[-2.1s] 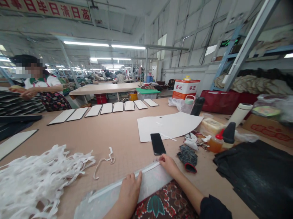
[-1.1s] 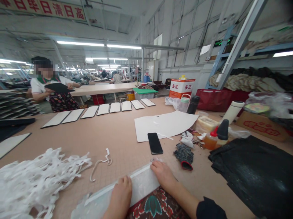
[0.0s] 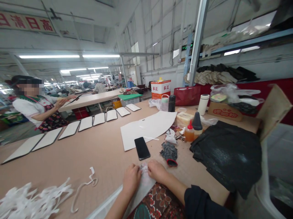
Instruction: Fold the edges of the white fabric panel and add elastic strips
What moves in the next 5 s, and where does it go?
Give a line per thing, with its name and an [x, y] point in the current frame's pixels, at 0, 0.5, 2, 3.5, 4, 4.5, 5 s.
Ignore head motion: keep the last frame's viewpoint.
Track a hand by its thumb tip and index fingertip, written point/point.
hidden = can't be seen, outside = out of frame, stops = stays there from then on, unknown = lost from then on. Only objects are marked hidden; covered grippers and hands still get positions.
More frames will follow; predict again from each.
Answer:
white and red floral fabric panel: [137, 200] [138, 197] [140, 199] [135, 203] [126, 213] outside outside
left hand: [140, 170]/[140, 171] [142, 168]/[143, 169] [141, 172]/[144, 168] [135, 178]/[138, 180] [116, 195]/[118, 201] outside outside
right hand: [151, 170]/[149, 170] [145, 163]/[143, 158] [144, 162]/[144, 164] [143, 173]/[140, 174] [135, 181]/[135, 182] [134, 182]/[133, 185] [123, 200]/[121, 202]

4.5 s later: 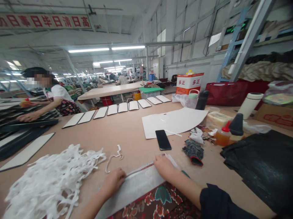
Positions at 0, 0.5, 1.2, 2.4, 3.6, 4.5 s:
white and red floral fabric panel: [140, 192] [134, 199] [145, 192] [151, 181] [135, 196] [138, 194]
left hand: [123, 179]/[126, 180] [115, 185]/[117, 189] [102, 200]/[107, 200] [108, 190]/[108, 183] [97, 195]/[99, 195] [99, 200]/[103, 193]
right hand: [158, 164]/[156, 166] [147, 175]/[145, 176] [114, 189]/[112, 192] [126, 179]/[126, 175] [108, 189]/[101, 186] [104, 187]/[101, 191]

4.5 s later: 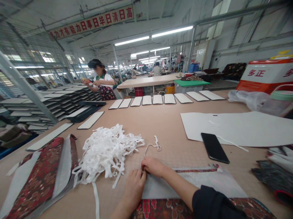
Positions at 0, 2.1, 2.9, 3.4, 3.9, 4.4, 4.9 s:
white and red floral fabric panel: [183, 192] hidden hidden hidden [214, 201] [205, 197] [212, 197]

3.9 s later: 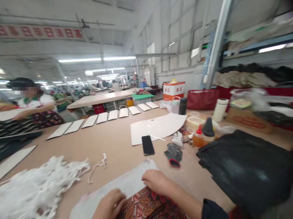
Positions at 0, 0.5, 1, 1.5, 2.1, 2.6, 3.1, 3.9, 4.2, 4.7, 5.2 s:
white and red floral fabric panel: [128, 193] [132, 194] [137, 191] [136, 190] [139, 187] [143, 185] [143, 186] [143, 185] [143, 185] [137, 182] [134, 180]
right hand: [145, 181]/[143, 184] [146, 172]/[143, 171] [146, 171]/[144, 170] [150, 164]/[145, 163] [151, 167]/[151, 166] [155, 163]/[153, 159] [152, 165]/[150, 165] [153, 164]/[152, 166] [153, 163]/[151, 166] [146, 151]/[152, 143] [146, 146]/[146, 138]

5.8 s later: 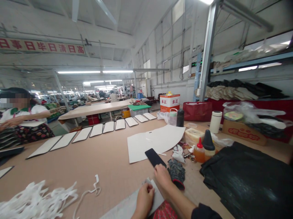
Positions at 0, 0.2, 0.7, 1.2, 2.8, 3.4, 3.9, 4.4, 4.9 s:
white and red floral fabric panel: [135, 208] [140, 209] [141, 212] [140, 214] outside outside [134, 214] outside outside
white elastic strip: [89, 192] [89, 192] [89, 192] [89, 192] [89, 192] [89, 192] [89, 192] [95, 187] [132, 198]
left hand: [152, 189]/[153, 190] [152, 187]/[154, 189] [150, 189]/[153, 189] [151, 187]/[153, 191] outside outside outside [100, 177]/[98, 183] [133, 199]/[130, 202]
right hand: [156, 170]/[156, 169] [155, 183]/[155, 183] [159, 185]/[156, 185] [157, 186]/[154, 187] [152, 188]/[150, 185] [143, 187]/[140, 180] unknown

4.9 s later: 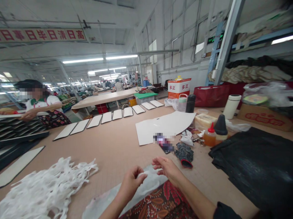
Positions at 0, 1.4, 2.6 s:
white elastic strip: [145, 174] [136, 179] [144, 176]
left hand: [147, 175]/[144, 177] [99, 194]/[98, 192] [147, 186]/[144, 193]
right hand: [156, 156]/[153, 161] [162, 169]/[162, 168] [147, 176]/[142, 176]

